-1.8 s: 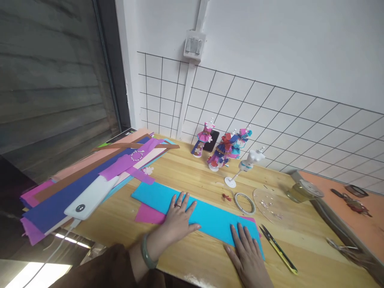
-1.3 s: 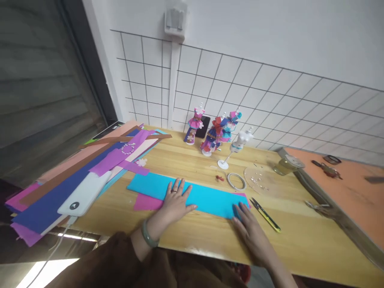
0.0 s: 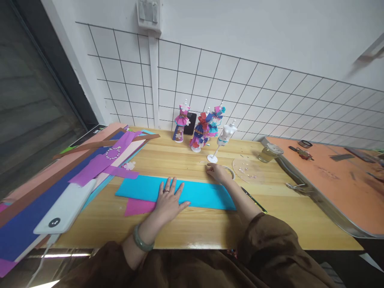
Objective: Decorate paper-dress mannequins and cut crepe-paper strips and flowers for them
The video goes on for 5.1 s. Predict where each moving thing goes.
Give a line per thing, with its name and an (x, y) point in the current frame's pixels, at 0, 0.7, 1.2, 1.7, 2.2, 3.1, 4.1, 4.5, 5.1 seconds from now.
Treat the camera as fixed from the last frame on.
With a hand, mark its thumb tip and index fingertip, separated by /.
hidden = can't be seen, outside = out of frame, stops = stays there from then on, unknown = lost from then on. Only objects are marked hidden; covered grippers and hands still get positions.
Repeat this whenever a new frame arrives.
small red ornament: (208, 166) (218, 172) (229, 178) (244, 166) (239, 146) hidden hidden hidden (224, 153)
right hand: (208, 171)/(206, 168) (208, 173)/(206, 174) (228, 181)/(228, 173) (245, 169)/(244, 164) (239, 146)/(239, 145) unknown

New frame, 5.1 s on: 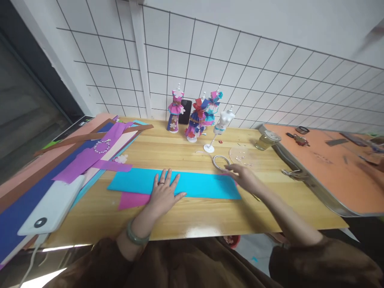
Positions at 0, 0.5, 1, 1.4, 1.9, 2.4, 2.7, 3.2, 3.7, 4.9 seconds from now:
right hand: (226, 173)/(223, 167) (218, 205)/(225, 184) (192, 215)/(196, 190) (216, 213)/(222, 193) (193, 201)/(196, 183) (189, 203)/(189, 183) (208, 202)/(211, 182) (190, 198)/(191, 180) unknown

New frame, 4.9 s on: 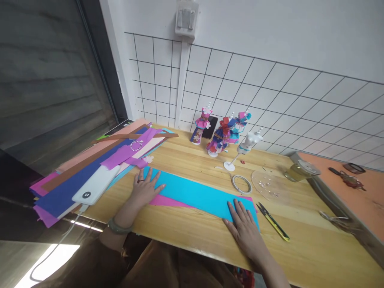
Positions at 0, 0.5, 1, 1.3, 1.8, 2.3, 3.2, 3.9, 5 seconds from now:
yellow and black snips: (273, 222) (273, 222) (273, 222) (273, 222) (273, 222) (273, 222) (273, 222) (268, 215) (277, 229)
right hand: (226, 223)/(228, 204) (194, 209)/(198, 190) (199, 217)/(201, 196) (227, 223)/(231, 203) (228, 223)/(232, 205) (194, 213)/(198, 192) (224, 222)/(228, 203) (266, 222)/(266, 212) (280, 232)/(277, 235)

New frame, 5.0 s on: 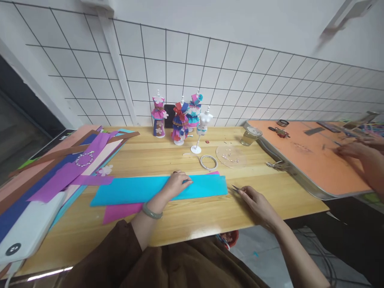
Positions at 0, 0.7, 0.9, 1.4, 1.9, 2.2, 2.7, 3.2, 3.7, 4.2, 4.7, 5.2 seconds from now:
yellow and black snips: (239, 191) (236, 197) (236, 197) (234, 197) (233, 197) (234, 197) (233, 197) (234, 198) (231, 198) (230, 198) stops
left hand: (193, 183)/(192, 183) (195, 187)/(194, 181) (196, 189)/(196, 178) (199, 199)/(201, 183) stops
right hand: (241, 192)/(240, 195) (235, 196)/(240, 199) (234, 197)/(238, 199) (232, 198)/(238, 199) (231, 199)/(236, 200) (232, 200)/(235, 200) (231, 200)/(236, 199) (231, 199)/(239, 200) (228, 200)/(235, 199) (228, 200)/(234, 200) (224, 200)/(229, 191) (224, 200)/(227, 191)

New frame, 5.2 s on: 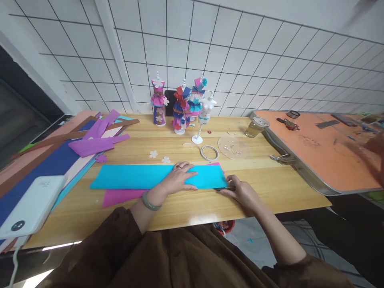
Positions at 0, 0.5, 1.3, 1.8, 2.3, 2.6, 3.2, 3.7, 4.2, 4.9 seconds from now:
yellow and black snips: (226, 189) (224, 189) (223, 189) (224, 190) (221, 189) (221, 190) (218, 189) (214, 190) stops
right hand: (222, 190)/(226, 182) (219, 191)/(224, 183) (218, 191)/(223, 184) (220, 192)/(226, 187) (216, 191)/(223, 187) (217, 193)/(224, 187) (214, 192)/(220, 187) (209, 193)/(215, 185) stops

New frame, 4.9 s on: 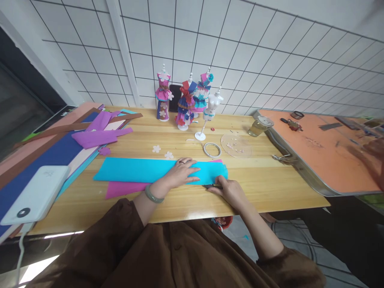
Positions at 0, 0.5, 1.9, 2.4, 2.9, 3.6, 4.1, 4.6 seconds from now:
yellow and black snips: (213, 186) (210, 186) (206, 186) (205, 187) (204, 187) (201, 186) (197, 186) (196, 186)
right hand: (210, 189)/(216, 183) (207, 188)/(212, 183) (201, 189)/(208, 183) (200, 189)/(208, 183) (200, 189)/(207, 184) (197, 188)/(204, 184) (193, 189)/(200, 182) (192, 188)/(200, 183)

